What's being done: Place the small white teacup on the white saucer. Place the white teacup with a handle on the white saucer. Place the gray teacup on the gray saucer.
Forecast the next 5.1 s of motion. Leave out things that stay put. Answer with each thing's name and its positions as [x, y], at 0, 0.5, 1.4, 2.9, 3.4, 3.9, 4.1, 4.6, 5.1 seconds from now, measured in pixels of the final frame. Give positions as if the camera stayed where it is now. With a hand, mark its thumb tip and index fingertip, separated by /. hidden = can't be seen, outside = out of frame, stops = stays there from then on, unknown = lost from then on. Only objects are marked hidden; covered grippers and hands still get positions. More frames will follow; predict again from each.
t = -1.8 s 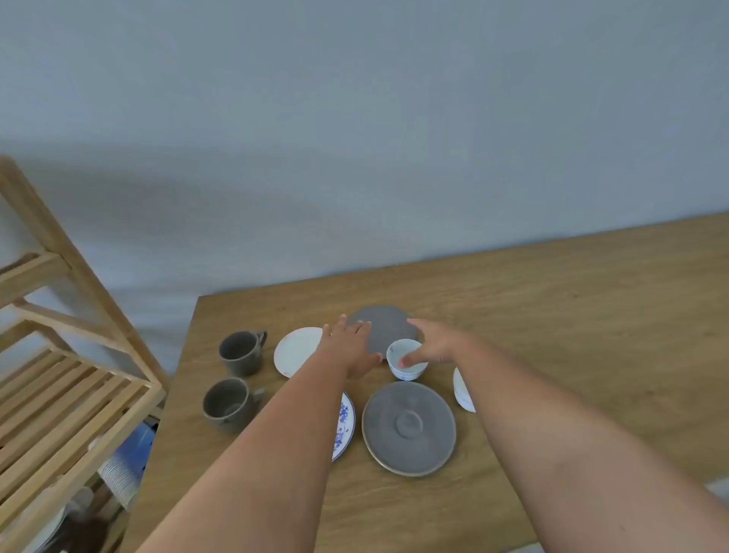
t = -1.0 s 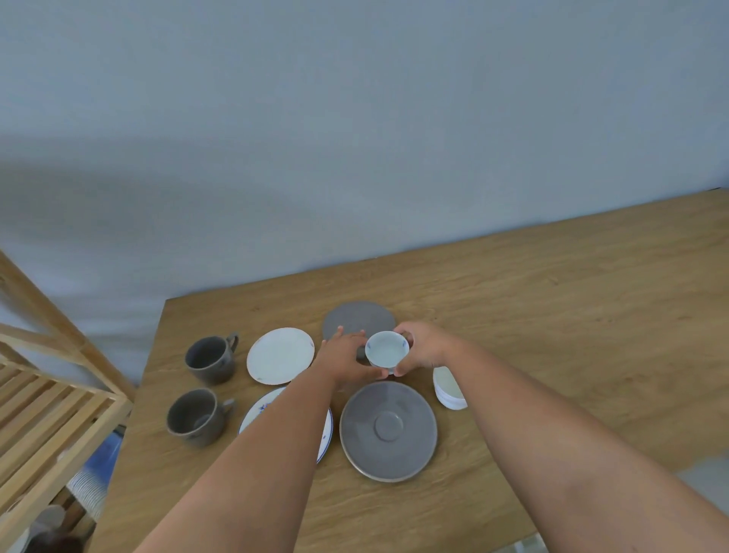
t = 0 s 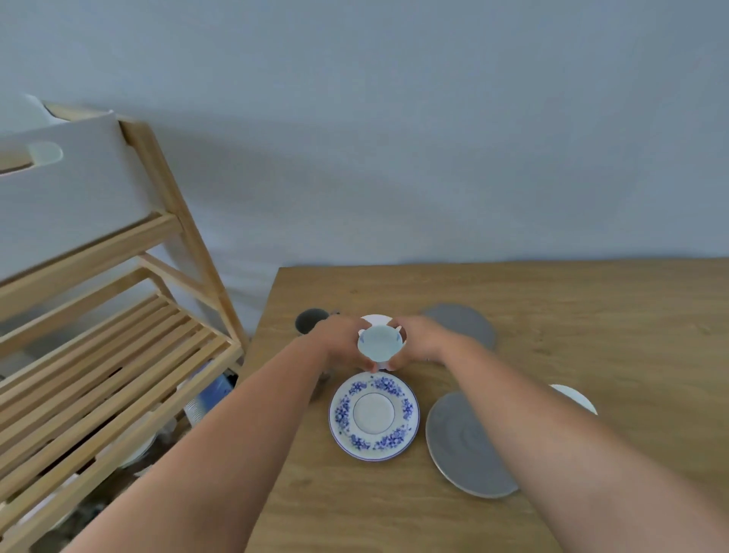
small bluish-white teacup: [380, 345] [373, 397] [373, 404] stops
white teacup with handle: [575, 399] [575, 399] [581, 418] [371, 327] stops
large gray teacup: [293, 372] [293, 372] [293, 372] [293, 372] [300, 376] [324, 352] [388, 358] [468, 415] [479, 425]
left hand: [381, 370]/[376, 334] [370, 422]/[368, 378] [562, 447]/[555, 385] [381, 344]/[362, 314] [321, 391]/[287, 341] [341, 376]/[320, 332] [398, 386]/[381, 335] [475, 450]/[469, 392] [491, 465]/[468, 387]
right hand: [385, 370]/[386, 333] [375, 423]/[377, 382] [605, 441]/[605, 414] [400, 324]/[393, 325] [331, 363]/[324, 347] [350, 353]/[346, 349] [417, 360]/[412, 350] [502, 422]/[499, 408] [515, 432]/[505, 404]

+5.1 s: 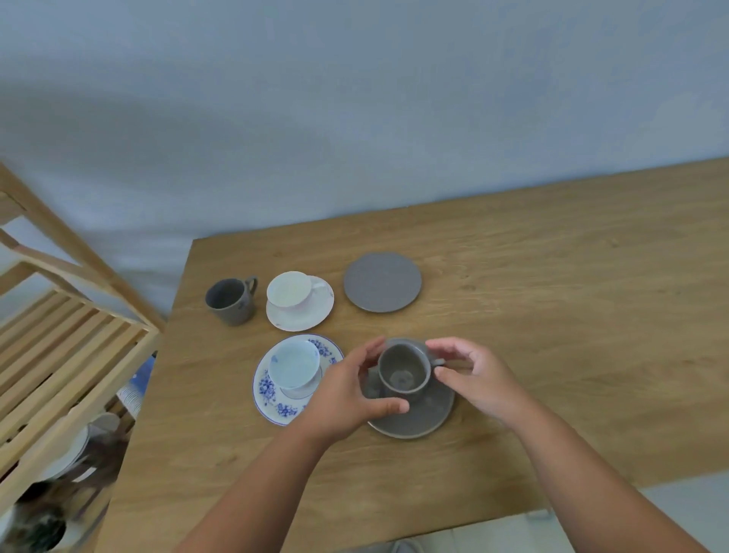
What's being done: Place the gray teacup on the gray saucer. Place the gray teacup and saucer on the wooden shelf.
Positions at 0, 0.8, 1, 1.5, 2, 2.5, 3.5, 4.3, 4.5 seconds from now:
small gray teacup: [230, 301] [229, 296] [229, 295] [350, 229] [372, 258] [380, 267] [380, 267] [157, 235] [48, 300]
small gray saucer: [383, 282] [383, 282] [383, 282] [383, 282] [383, 282] [383, 282] [380, 287] [175, 269] [72, 332]
left hand: [409, 409]/[387, 336] [249, 305]/[207, 277] [242, 303]/[207, 275] [357, 247]/[347, 212] [373, 279]/[368, 242] [381, 286]/[375, 249] [347, 269]/[347, 265] [122, 276]/[117, 258] outside
right hand: [435, 371]/[424, 347] [259, 275]/[245, 265] [247, 282]/[241, 287] [378, 229]/[370, 222] [398, 259]/[390, 254] [405, 268]/[397, 259] [412, 282]/[412, 278] [223, 238]/[211, 239] [124, 295]/[113, 295]

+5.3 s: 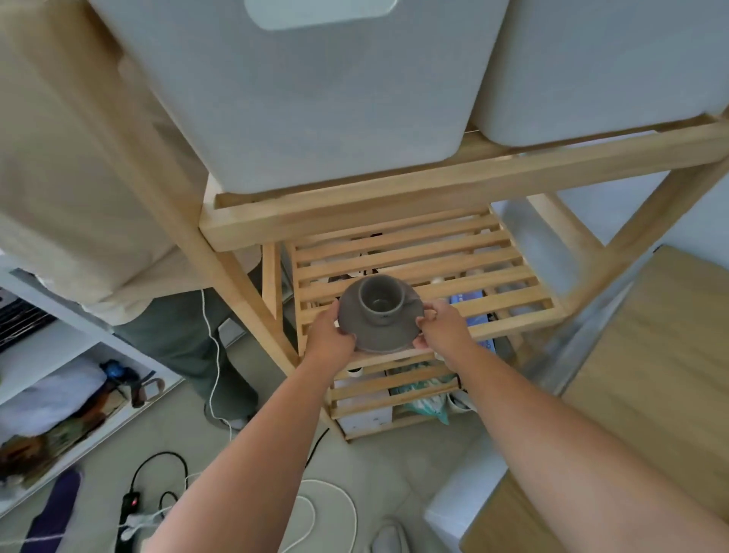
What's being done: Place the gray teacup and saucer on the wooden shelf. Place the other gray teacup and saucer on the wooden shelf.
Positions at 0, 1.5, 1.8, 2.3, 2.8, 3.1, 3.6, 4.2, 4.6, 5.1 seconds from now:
large gray teacup: outside outside outside outside outside outside outside outside outside [492, 333]
small gray teacup: [382, 300] [342, 234] stops
small gray saucer: [380, 319] [343, 250] stops
large gray saucer: outside outside outside outside outside outside outside outside outside [481, 354]
left hand: [354, 339]/[342, 299] [333, 273]/[317, 260] [335, 276]/[311, 261] [409, 342]/[417, 331] outside outside outside outside outside [459, 390]/[436, 321]
right hand: [421, 319]/[415, 310] [360, 269]/[383, 247] [365, 276]/[378, 253] [446, 326]/[452, 301] outside outside outside outside outside [543, 359]/[530, 328]

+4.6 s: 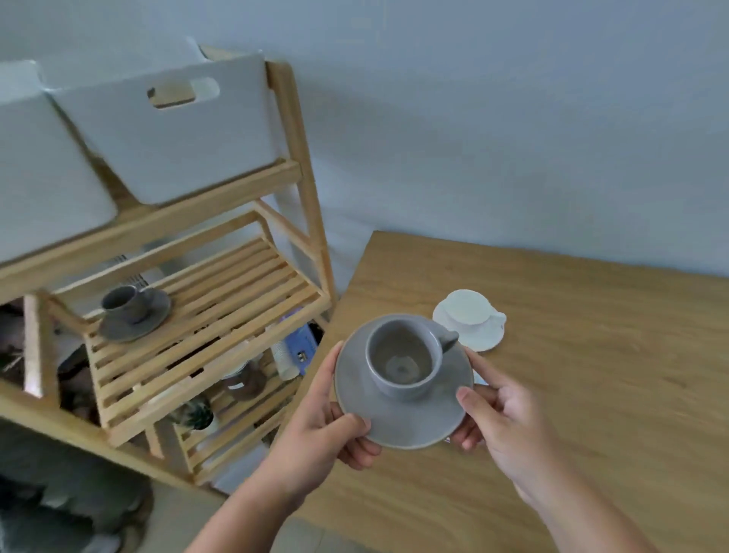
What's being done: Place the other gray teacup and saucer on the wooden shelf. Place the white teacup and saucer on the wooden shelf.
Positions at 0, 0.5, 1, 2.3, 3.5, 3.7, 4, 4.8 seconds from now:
small bluish-white teacup: [456, 388] [456, 388] [456, 388] [456, 388] [456, 388] [456, 388] [456, 388] [343, 379]
large gray teacup: [404, 357] [230, 328] [225, 312] [224, 262] stops
large gray saucer: [404, 384] [241, 348] [234, 328] [229, 275] stops
blue floral saucer: [450, 396] [450, 396] [450, 396] [450, 396] [450, 396] [450, 396] [456, 399] [345, 393]
left hand: [369, 424]/[350, 341] [214, 378]/[195, 337] [209, 348]/[201, 320] [217, 299]/[196, 290] [295, 359]/[296, 330] [370, 378]/[367, 343] [417, 403]/[419, 375] [311, 409]/[308, 372]
right hand: [458, 392]/[452, 349] [273, 330]/[261, 314] [261, 314]/[262, 301] [237, 293]/[263, 267] [304, 346]/[296, 336] [407, 331]/[393, 320] [525, 399]/[520, 375] [381, 393]/[376, 360]

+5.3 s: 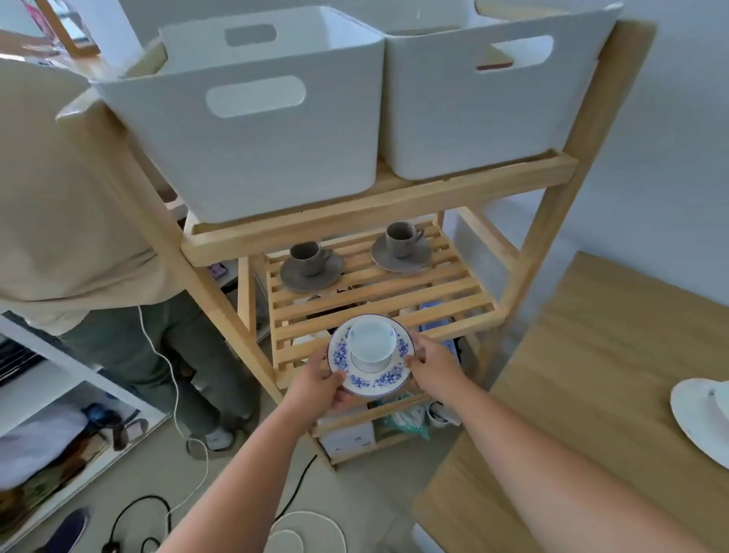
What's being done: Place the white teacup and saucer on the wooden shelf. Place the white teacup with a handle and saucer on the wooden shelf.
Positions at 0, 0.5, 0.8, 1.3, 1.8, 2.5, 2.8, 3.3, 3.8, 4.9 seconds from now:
small bluish-white teacup: [371, 343] [328, 320] [323, 313] stops
white teacup with handle: [722, 401] [722, 401] [722, 401] [722, 401] [722, 401] [726, 407] [664, 391] [496, 328] [426, 301] [420, 283]
blue floral saucer: [371, 357] [328, 331] [324, 324] stops
plain white saucer: [702, 421] [702, 421] [702, 421] [702, 421] [702, 421] [704, 425] [648, 404] [491, 345] [426, 316] [420, 297]
left hand: [340, 372]/[335, 345] [300, 345]/[299, 334] [295, 337]/[293, 328] [359, 332]/[359, 311] [589, 415]/[587, 394] [680, 419]/[672, 396] [630, 407]/[616, 383] [466, 352]/[476, 321] [403, 326]/[412, 297] [404, 303]/[407, 286]
right hand: [408, 356]/[403, 327] [356, 330]/[351, 311] [352, 320]/[346, 306] [425, 342]/[412, 331] [722, 502]/[702, 477] outside [723, 436]/[721, 421] [538, 352]/[525, 340] [458, 307]/[452, 297] [448, 284]/[448, 278]

